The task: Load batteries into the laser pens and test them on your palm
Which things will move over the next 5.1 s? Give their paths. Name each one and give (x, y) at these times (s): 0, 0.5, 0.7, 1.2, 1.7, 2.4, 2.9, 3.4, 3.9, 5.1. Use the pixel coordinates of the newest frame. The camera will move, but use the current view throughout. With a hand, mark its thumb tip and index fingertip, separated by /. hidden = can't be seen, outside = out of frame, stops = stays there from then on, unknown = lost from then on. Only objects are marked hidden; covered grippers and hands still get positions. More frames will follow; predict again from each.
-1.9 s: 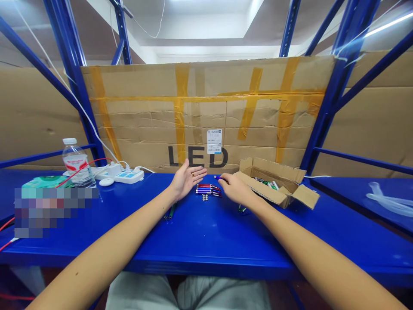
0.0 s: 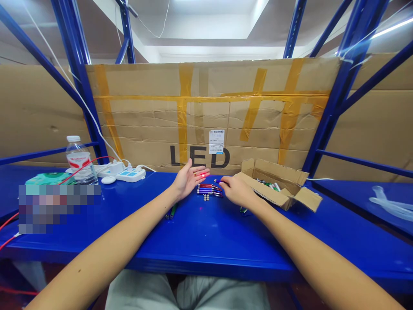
blue laser pen: (219, 183) (211, 181) (211, 177) (209, 176) (208, 182) stops
green laser pen: (174, 211) (174, 211) (174, 211) (174, 211) (174, 211) (174, 211) (174, 211) (174, 211) (174, 211) (220, 208)
left hand: (191, 158)/(207, 165) (211, 183)/(214, 181) (208, 180)/(210, 178) (204, 177)/(206, 177) (202, 182)/(203, 183) (204, 183)/(206, 183) (204, 182)/(207, 183) (201, 178)/(203, 179) (175, 194)/(176, 196) (196, 211)/(190, 203)
right hand: (220, 182)/(220, 189) (213, 182)/(211, 182) (218, 179)/(217, 176) (218, 177)/(216, 179) (216, 182)/(214, 184) (216, 183)/(215, 186) (216, 181)/(217, 187) (218, 177)/(219, 185) (201, 191)/(195, 193) (223, 217)/(218, 210)

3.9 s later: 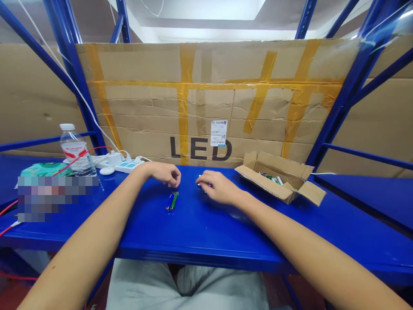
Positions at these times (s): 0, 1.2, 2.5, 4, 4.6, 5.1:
green laser pen: (174, 201) (221, 201) (222, 185) stops
small silver end cap: hidden (196, 203) (208, 205) stops
left hand: (175, 186)/(176, 188) (196, 203)/(190, 196) (200, 191)/(205, 193) (199, 189)/(206, 193) (200, 194)/(199, 195) (216, 184)/(220, 185)
right hand: (202, 184)/(195, 186) (224, 210)/(220, 203) (221, 192)/(218, 188) (220, 191)/(214, 190) (219, 192)/(215, 192) (217, 191)/(210, 191)

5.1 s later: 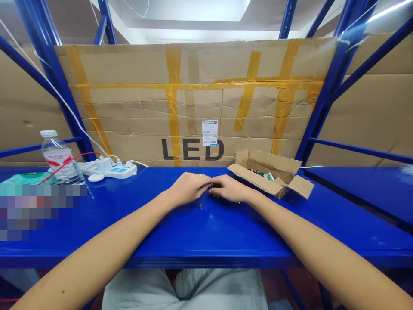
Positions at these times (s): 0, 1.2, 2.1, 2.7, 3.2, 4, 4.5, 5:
small silver end cap: (201, 207) (201, 207) (201, 207) (201, 207) (201, 207) (201, 205) (203, 191) (205, 178)
left hand: (208, 185)/(212, 185) (194, 196)/(194, 198) (201, 177)/(205, 178) (208, 182)/(213, 183) (207, 184)/(211, 184) (197, 204)/(202, 203) (198, 204)/(198, 205) (204, 179)/(204, 180)

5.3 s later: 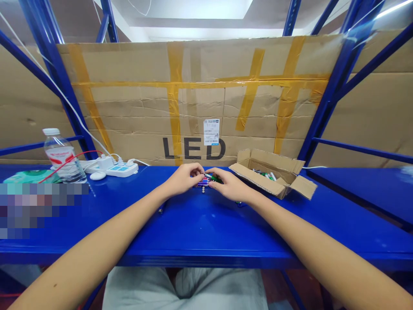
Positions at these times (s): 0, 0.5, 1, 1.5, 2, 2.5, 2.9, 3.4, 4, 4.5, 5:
left hand: (204, 177)/(205, 177) (204, 181)/(205, 181) (206, 182)/(206, 182) (207, 182)/(207, 184) (206, 180)/(206, 181) (207, 181)/(208, 182) (206, 181)/(207, 182) (206, 179)/(207, 180) (208, 181)/(209, 184) stops
right hand: (210, 182)/(204, 176) (215, 180)/(213, 180) (212, 182)/(210, 181) (214, 179)/(211, 184) (214, 179)/(212, 180) (211, 183)/(212, 181) (212, 179)/(212, 182) (216, 179)/(214, 179) (211, 181)/(213, 183) (212, 181)/(215, 186) (214, 185)/(216, 178)

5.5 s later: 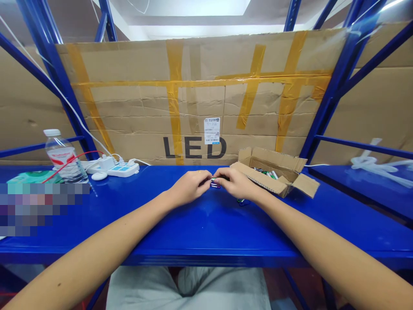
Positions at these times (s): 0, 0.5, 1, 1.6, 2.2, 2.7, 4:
green laser pen: (215, 179) (215, 178) (216, 179) (215, 180) (215, 179) (205, 166) (207, 174)
green keychain clip: (241, 201) (241, 201) (241, 201) (241, 201) (241, 201) (241, 201) (216, 177)
left hand: (210, 181)/(211, 183) (209, 179)/(210, 181) (209, 181)/(211, 183) (210, 183)/(211, 184) (211, 184)/(212, 184) (198, 163)/(196, 165) (213, 176)/(208, 179)
right hand: (214, 180)/(214, 184) (213, 183)/(214, 180) (213, 182)/(215, 183) (213, 182)/(215, 184) (213, 184)/(218, 186) (230, 180)/(238, 186) (213, 174)/(218, 178)

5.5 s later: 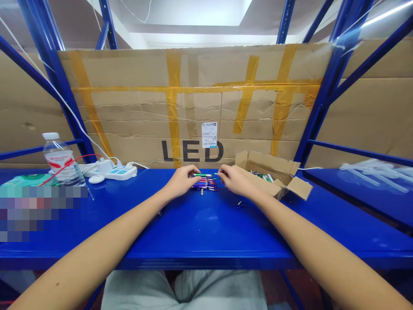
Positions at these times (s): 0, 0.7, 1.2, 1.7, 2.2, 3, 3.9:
green laser pen: (202, 175) (205, 177) (214, 171) (210, 175) (207, 176) stops
left hand: (202, 177)/(201, 176) (194, 155)/(202, 162) (182, 152)/(200, 159) (180, 151)/(198, 155) (174, 148)/(195, 150) (179, 151)/(200, 158) (179, 151)/(200, 160)
right hand: (219, 173)/(218, 178) (208, 181)/(214, 185) (216, 173)/(221, 179) (213, 174)/(215, 181) (211, 176)/(212, 183) stops

